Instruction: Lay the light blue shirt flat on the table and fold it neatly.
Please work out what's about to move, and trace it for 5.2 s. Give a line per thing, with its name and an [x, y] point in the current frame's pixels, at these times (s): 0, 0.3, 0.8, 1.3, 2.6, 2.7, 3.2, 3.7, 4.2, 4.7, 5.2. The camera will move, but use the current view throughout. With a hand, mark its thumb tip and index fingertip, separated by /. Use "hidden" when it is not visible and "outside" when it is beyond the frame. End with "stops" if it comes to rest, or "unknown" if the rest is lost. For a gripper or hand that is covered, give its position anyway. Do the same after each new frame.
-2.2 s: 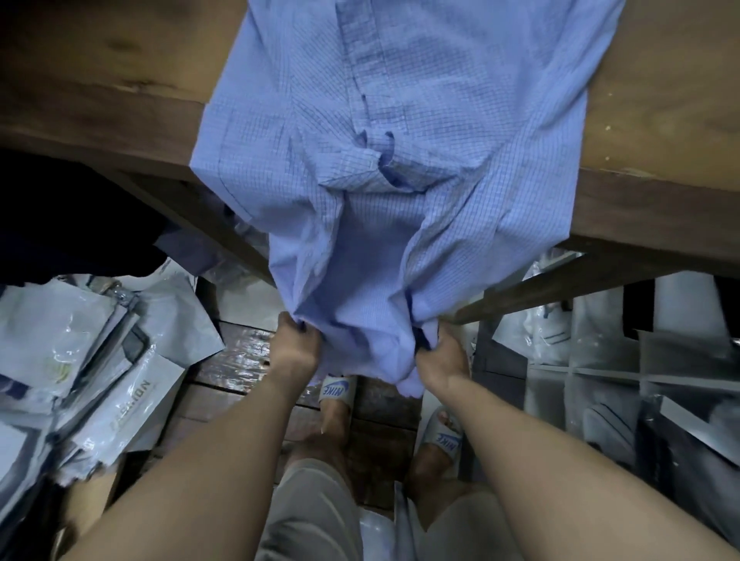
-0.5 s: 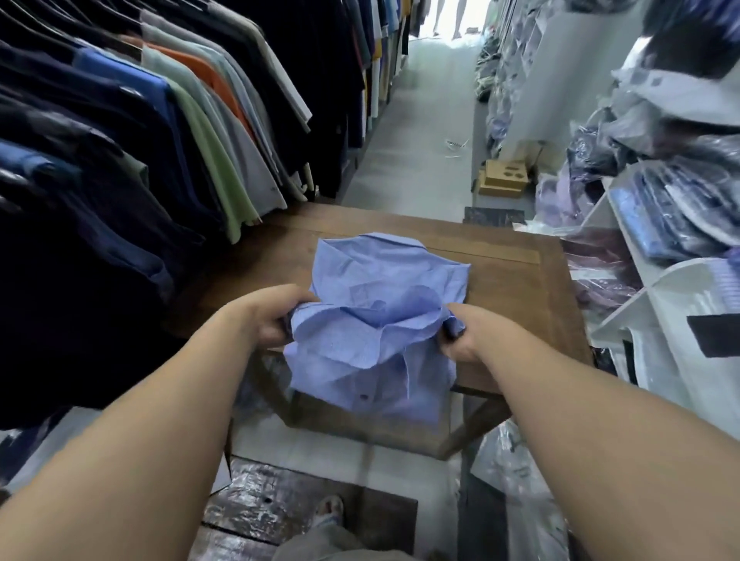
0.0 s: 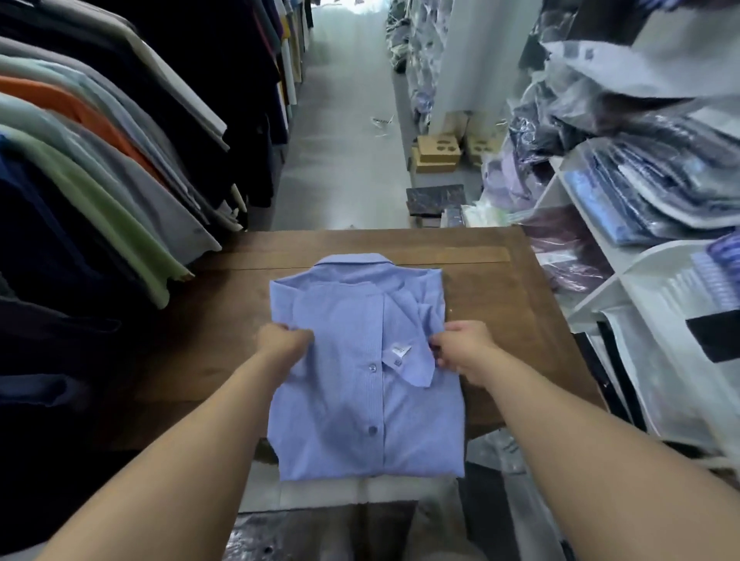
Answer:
light blue shirt: [363, 368] [366, 366] [370, 355] [370, 359] [366, 353] [367, 353] [369, 354] [369, 349] [371, 354] stops
left hand: [306, 338]/[300, 339] [308, 320]/[304, 329] [313, 281]/[302, 272] [310, 293]/[303, 292] [351, 259]/[353, 263] [356, 258]/[355, 262] [308, 258]/[308, 258] [341, 257]/[339, 256] [305, 248]/[293, 261] [283, 267]/[267, 269] [300, 277]/[293, 277]
right hand: [434, 344]/[434, 344] [400, 338]/[429, 326] [415, 275]/[409, 290] [415, 289]/[424, 292] [386, 259]/[389, 263] [383, 256]/[386, 260] [405, 257]/[400, 253] [387, 257]/[383, 258] [412, 246]/[423, 254] [415, 270]/[432, 262] [430, 270]/[444, 260]

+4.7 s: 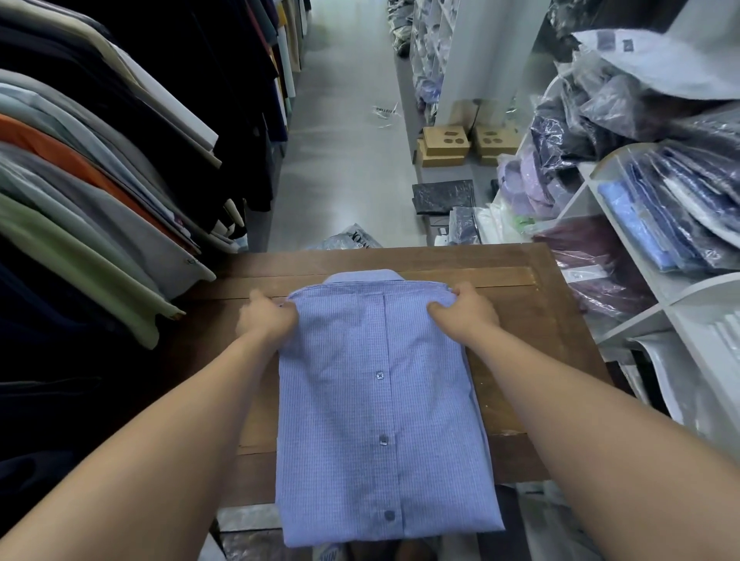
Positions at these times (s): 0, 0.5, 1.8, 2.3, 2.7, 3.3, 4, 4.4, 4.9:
light blue shirt: [384, 403] [386, 401] [384, 397] [383, 400] [375, 398] [377, 397] [392, 395] [359, 373] [370, 409]
left hand: [284, 302]/[266, 302] [302, 312]/[295, 313] [330, 339]/[312, 323] [330, 372]/[295, 335] [333, 397]/[287, 359] [311, 403]/[292, 412] [326, 356]/[346, 354] [271, 320]/[310, 324] [318, 379]/[293, 357]
right hand: [432, 302]/[450, 290] [449, 303]/[463, 289] [400, 344]/[416, 322] [404, 380]/[422, 348] [410, 413]/[425, 374] [415, 421]/[440, 388] [352, 333]/[349, 339] [358, 302]/[337, 307] [439, 368]/[442, 374]

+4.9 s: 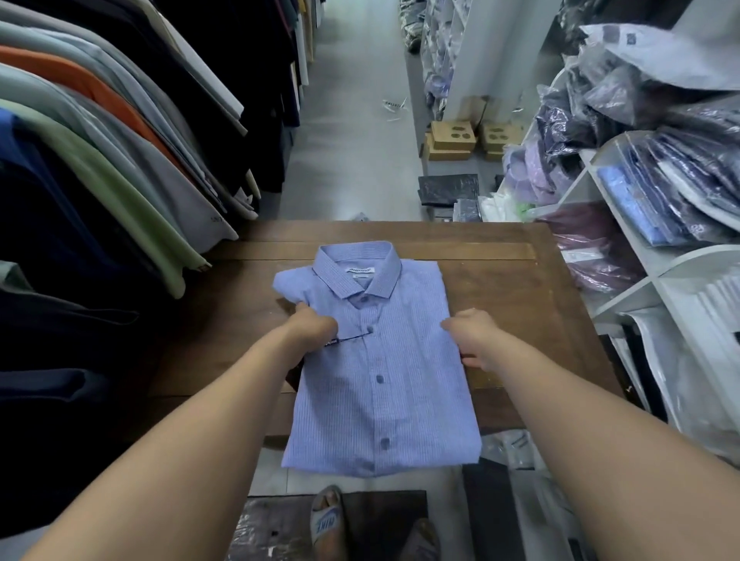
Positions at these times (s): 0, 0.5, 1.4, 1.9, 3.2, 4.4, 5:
light blue shirt: [379, 359] [379, 349] [386, 345] [385, 348] [381, 349] [427, 331] outside
left hand: [333, 328]/[309, 311] [336, 306]/[290, 286] [327, 367]/[293, 330] [354, 309]/[327, 309] [301, 348]/[280, 352] [384, 250]/[384, 234] outside
right hand: [444, 324]/[447, 329] [456, 337]/[454, 337] [450, 345]/[463, 338] [456, 352]/[467, 342] [465, 351]/[475, 366] [516, 304]/[512, 291] outside

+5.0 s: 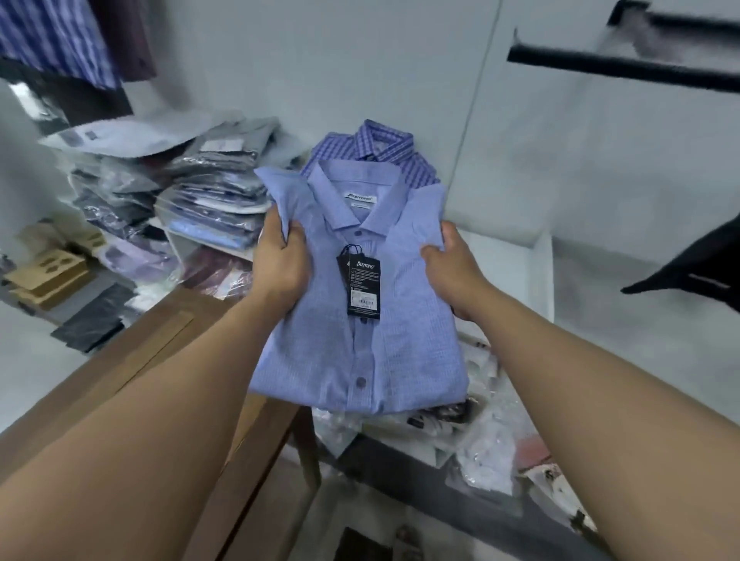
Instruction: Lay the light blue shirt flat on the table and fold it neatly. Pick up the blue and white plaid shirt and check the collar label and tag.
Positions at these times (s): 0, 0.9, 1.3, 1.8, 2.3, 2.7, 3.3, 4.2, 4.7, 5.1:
light blue shirt: [361, 295] [470, 287] [465, 297] [468, 301] [467, 304] [473, 288] [482, 275] stops
blue and white plaid shirt: [370, 150] [370, 150] [370, 150] [370, 150] [370, 150] [370, 150] [384, 186] [393, 208] [369, 234] [260, 310]
left hand: [293, 222]/[293, 206] [430, 227]/[437, 197] [461, 281]/[446, 249] [461, 261]/[445, 236] [452, 246]/[451, 245] [456, 196]/[456, 197] [323, 200]/[294, 179] [348, 205]/[359, 198] [320, 203]/[334, 210] [199, 274]/[202, 283]
right hand: [428, 245]/[418, 232] [522, 255]/[528, 236] [495, 286]/[502, 278] [487, 280]/[495, 267] [483, 283]/[496, 276] [455, 215]/[457, 228] [402, 230]/[407, 230] [413, 206]/[407, 217] [392, 197]/[378, 206] [285, 264]/[277, 282]

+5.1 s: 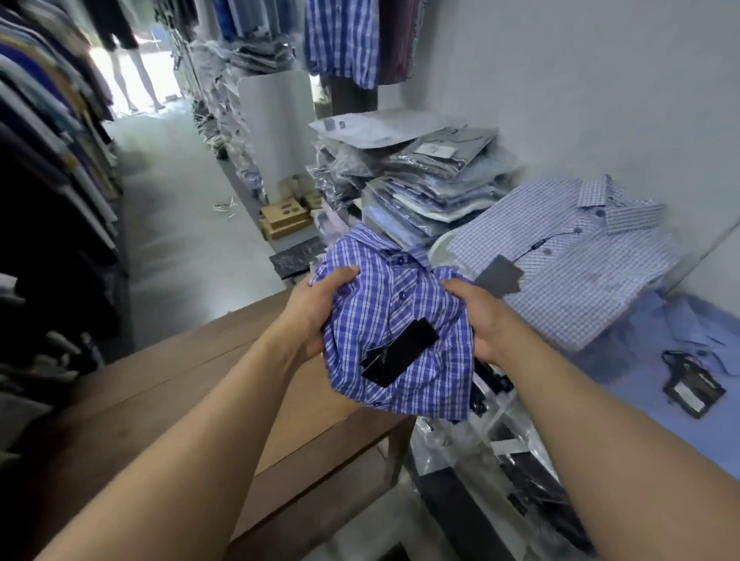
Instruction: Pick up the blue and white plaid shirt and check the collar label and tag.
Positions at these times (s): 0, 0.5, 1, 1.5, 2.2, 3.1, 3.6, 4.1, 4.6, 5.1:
blue and white plaid shirt: [395, 326] [296, 445] [271, 496] [251, 494] [203, 543] [174, 470] [141, 419] [138, 366] [130, 343] [119, 320]
left hand: [360, 272]/[360, 279] [237, 411]/[225, 407] [231, 479]/[221, 472] [205, 505]/[204, 503] [114, 546]/[139, 549] outside [14, 244]/outside [5, 211]/[12, 202] [49, 204]/[32, 181] outside
right hand: [436, 288]/[422, 301] [328, 410]/[328, 388] [299, 458]/[313, 460] [265, 479]/[287, 457] [210, 467]/[221, 469] [124, 330]/[156, 329] [78, 240]/[68, 220] [53, 176]/[41, 150] [73, 168]/[97, 120] [69, 151]/[47, 151]

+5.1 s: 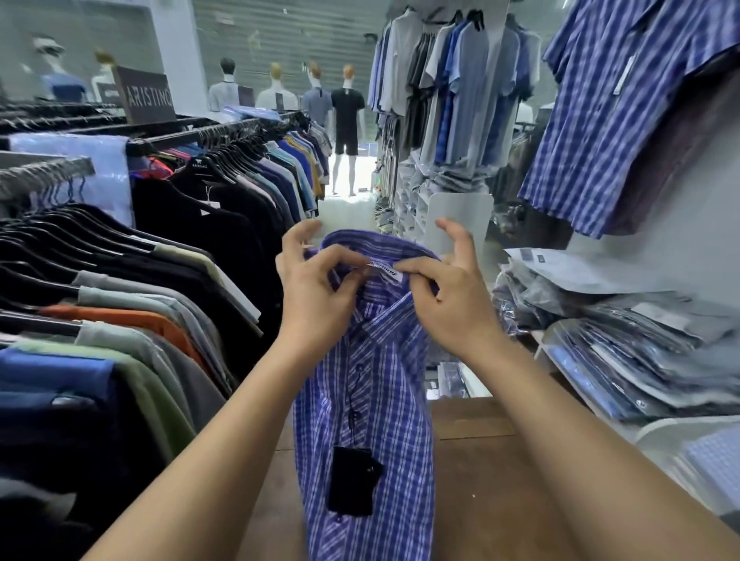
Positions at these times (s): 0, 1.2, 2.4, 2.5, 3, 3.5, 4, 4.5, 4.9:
blue and white plaid shirt: [368, 399] [383, 405] [392, 429] [395, 432] [394, 431] [404, 452] [412, 461] [410, 459] [398, 451]
left hand: [365, 269]/[366, 267] [374, 289]/[363, 274] [384, 278]/[366, 265] [385, 281]/[367, 267] [395, 266]/[369, 258] [400, 299]/[378, 284] [403, 321]/[386, 301] [408, 309]/[384, 295] [390, 297]/[380, 296]
right hand: [412, 272]/[394, 267] [412, 281]/[407, 290] [420, 289]/[416, 296] [421, 292]/[415, 296] [420, 287]/[425, 296] [433, 311]/[432, 319] [454, 332]/[451, 342] [445, 328]/[439, 336] [436, 313]/[428, 325]

